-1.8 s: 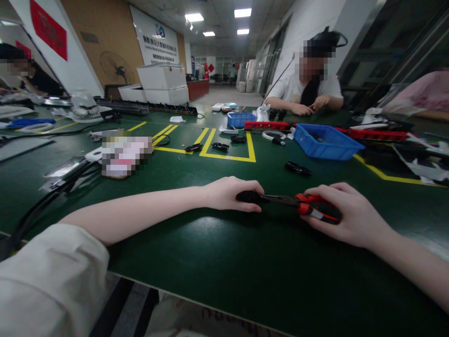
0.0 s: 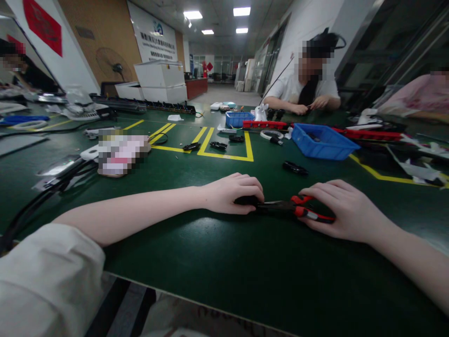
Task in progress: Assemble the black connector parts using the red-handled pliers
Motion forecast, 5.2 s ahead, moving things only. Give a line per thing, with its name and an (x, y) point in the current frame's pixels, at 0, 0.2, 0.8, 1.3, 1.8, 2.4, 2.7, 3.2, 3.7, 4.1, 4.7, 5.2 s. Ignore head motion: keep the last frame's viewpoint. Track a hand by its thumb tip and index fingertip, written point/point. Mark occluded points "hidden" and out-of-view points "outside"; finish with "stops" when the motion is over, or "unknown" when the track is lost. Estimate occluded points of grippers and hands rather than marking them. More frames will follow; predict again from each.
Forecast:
red-handled pliers: (297, 207) (296, 205) (295, 203) (297, 203) (294, 206) (293, 208) (293, 207) (289, 206) (288, 207) (290, 206) (298, 204) (296, 205)
left hand: (253, 208)/(262, 204) (252, 206)/(264, 204) (252, 201)/(264, 199) stops
right hand: (303, 211)/(299, 196) (302, 211)/(298, 195) (302, 210)/(295, 192) (304, 208)/(301, 188) (298, 212)/(295, 194) (296, 213)/(296, 197) (299, 212)/(297, 196) (292, 216)/(292, 198) (293, 215)/(290, 197) (293, 214)/(293, 197) (302, 209)/(302, 192) (298, 211)/(299, 196)

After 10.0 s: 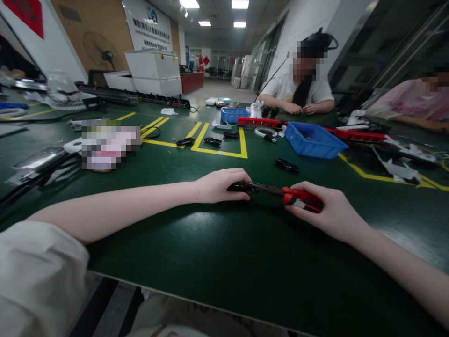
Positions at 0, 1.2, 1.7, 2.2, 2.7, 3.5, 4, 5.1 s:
right hand: (284, 205)/(286, 196) (286, 201)/(290, 186) (286, 204)/(288, 185) (286, 202)/(289, 184) (285, 204)/(288, 186) (282, 202)/(285, 193) (289, 204)/(292, 189) (292, 198)/(289, 182)

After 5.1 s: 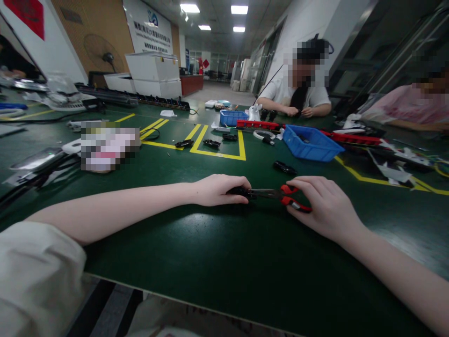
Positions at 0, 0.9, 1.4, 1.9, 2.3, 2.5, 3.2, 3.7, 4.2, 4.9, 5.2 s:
right hand: (289, 200)/(287, 184) (291, 202)/(288, 190) (291, 202)/(287, 191) (290, 201)/(286, 189) (290, 202)/(287, 188) (290, 203)/(286, 189) (290, 204)/(287, 192) (290, 203)/(288, 192) (290, 210)/(285, 198) (284, 210)/(281, 199) (286, 205)/(285, 194)

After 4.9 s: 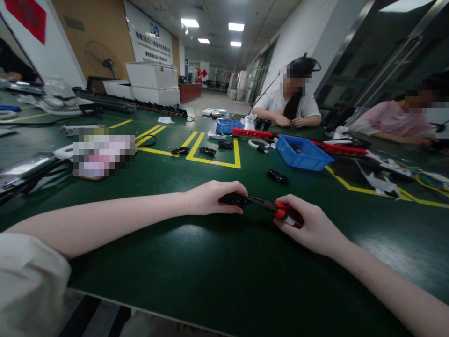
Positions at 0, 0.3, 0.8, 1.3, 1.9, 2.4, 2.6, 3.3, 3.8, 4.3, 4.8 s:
black plastic connector: (233, 199) (232, 201) (231, 203) (231, 202) (232, 202) (234, 208) stops
left hand: (239, 213)/(246, 199) (238, 214)/(244, 199) (237, 217)/(238, 204) (237, 215)/(237, 202) (237, 214)/(239, 202) (237, 220)/(244, 210) (237, 218)/(247, 210) (237, 213)/(250, 206) (236, 216)/(244, 208) stops
right hand: (276, 219)/(274, 208) (278, 214)/(277, 203) (278, 214)/(275, 200) (279, 214)/(276, 202) (280, 216)/(278, 205) (284, 215)/(280, 204) (285, 216)/(280, 205) (282, 220)/(279, 207) (280, 216)/(274, 204) (278, 221)/(274, 205) (277, 223)/(271, 203)

